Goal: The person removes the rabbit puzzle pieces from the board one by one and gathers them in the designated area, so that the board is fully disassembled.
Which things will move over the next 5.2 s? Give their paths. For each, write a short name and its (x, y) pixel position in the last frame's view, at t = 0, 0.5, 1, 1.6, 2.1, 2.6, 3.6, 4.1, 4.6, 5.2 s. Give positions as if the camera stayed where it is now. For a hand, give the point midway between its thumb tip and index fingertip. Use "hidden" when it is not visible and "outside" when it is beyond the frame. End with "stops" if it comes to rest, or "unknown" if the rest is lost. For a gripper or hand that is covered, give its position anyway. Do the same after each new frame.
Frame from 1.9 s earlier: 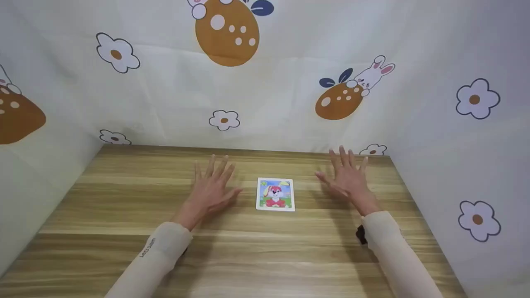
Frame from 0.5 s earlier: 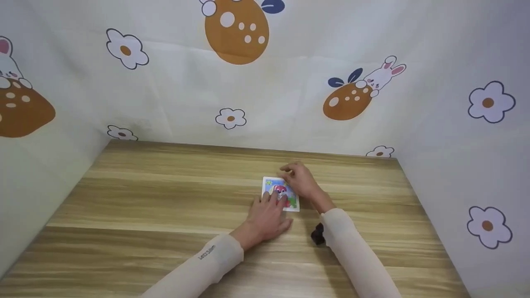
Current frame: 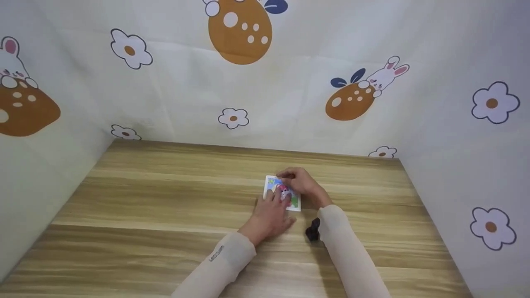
green and blue corner puzzle piece: (272, 181) (272, 181) (272, 181) (272, 181) (272, 181) (272, 181) (300, 174) (311, 184) stops
left hand: (289, 209) (291, 209) (290, 205) (288, 204) (289, 204) (289, 204) (289, 204) (289, 203) (289, 202) (299, 204)
right hand: (277, 181) (275, 182) (276, 182) (273, 181) (273, 179) (272, 179) (300, 172) (311, 180) (310, 180) (300, 175)

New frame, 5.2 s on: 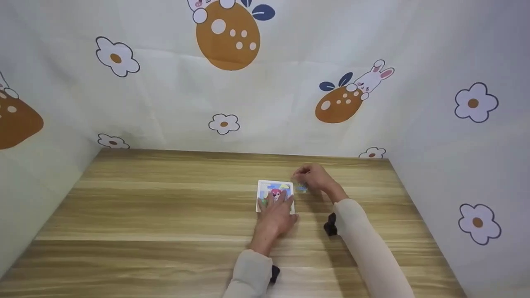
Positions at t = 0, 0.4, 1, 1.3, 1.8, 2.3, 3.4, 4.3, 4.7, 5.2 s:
blue and red edge puzzle piece: (276, 188) (276, 188) (276, 188) (276, 188) (274, 187) (273, 187) (288, 176) (318, 186) stops
right hand: (293, 178) (278, 181) (271, 183) (268, 187) (268, 189) (270, 189) (285, 176) (317, 185) (316, 186) (312, 184)

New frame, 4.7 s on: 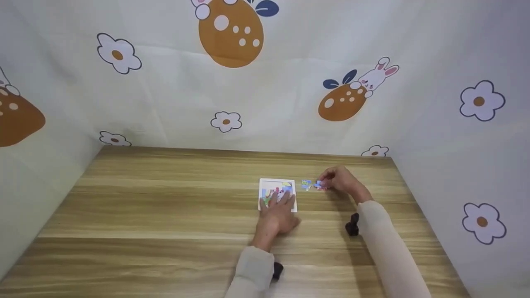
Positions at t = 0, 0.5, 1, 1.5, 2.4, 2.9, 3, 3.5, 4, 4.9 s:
yellow and blue corner puzzle piece: (287, 186) (287, 186) (287, 186) (287, 186) (288, 187) (293, 180) (296, 179) (316, 178) (331, 180) (336, 185)
right hand: (318, 184) (315, 182) (296, 181) (285, 191) (284, 191) (290, 178) (294, 177) (315, 176) (330, 177) (334, 183)

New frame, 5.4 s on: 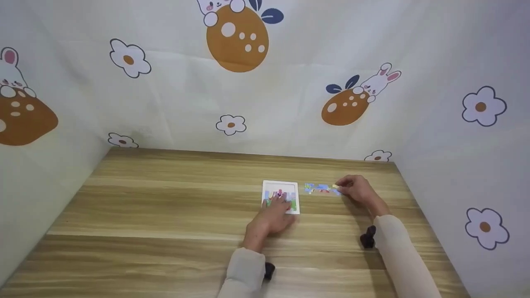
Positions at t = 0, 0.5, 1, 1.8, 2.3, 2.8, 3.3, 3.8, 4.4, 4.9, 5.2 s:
blue edge puzzle piece with rabbit ear: (268, 195) (268, 195) (268, 195) (268, 195) (268, 195) (268, 195) (270, 196) (292, 186) (309, 197) (309, 201) (311, 201)
left hand: (290, 212) (285, 220) (289, 227) stops
right hand: (335, 189) (324, 179) (289, 185) (273, 193) (272, 195) (271, 195) (271, 194) (294, 185) (310, 196) (310, 202) (313, 203)

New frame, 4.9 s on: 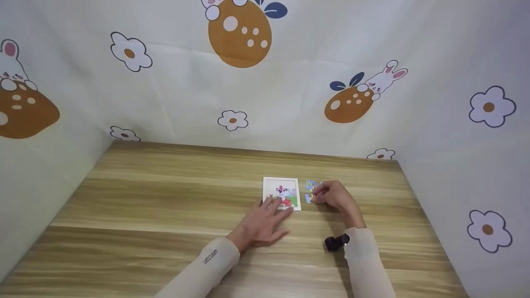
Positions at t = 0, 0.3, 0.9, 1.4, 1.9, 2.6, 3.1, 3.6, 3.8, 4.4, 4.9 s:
rabbit face puzzle piece: (282, 192) (282, 192) (282, 192) (282, 192) (282, 192) (282, 192) (280, 193) (281, 193) (281, 192) (281, 191) (307, 180)
right hand: (311, 199) (313, 201) (313, 198) (299, 188) (285, 185) (278, 187) (278, 189) (279, 188) (280, 188) (279, 185) (304, 176)

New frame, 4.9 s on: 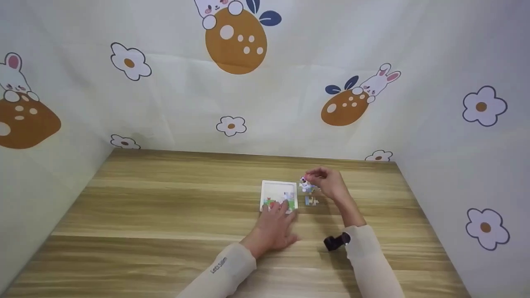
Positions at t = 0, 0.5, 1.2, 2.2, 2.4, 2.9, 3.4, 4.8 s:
rabbit face puzzle piece: (306, 183) (324, 197) (326, 203) hidden hidden hidden hidden (326, 204)
pale blue edge puzzle piece: (289, 196) (289, 196) (289, 196) (289, 196) (289, 196) (289, 196) (289, 197) (307, 187)
right hand: (303, 179) (322, 192) (323, 204) (303, 198) (297, 198) (289, 199) (290, 199) (309, 187)

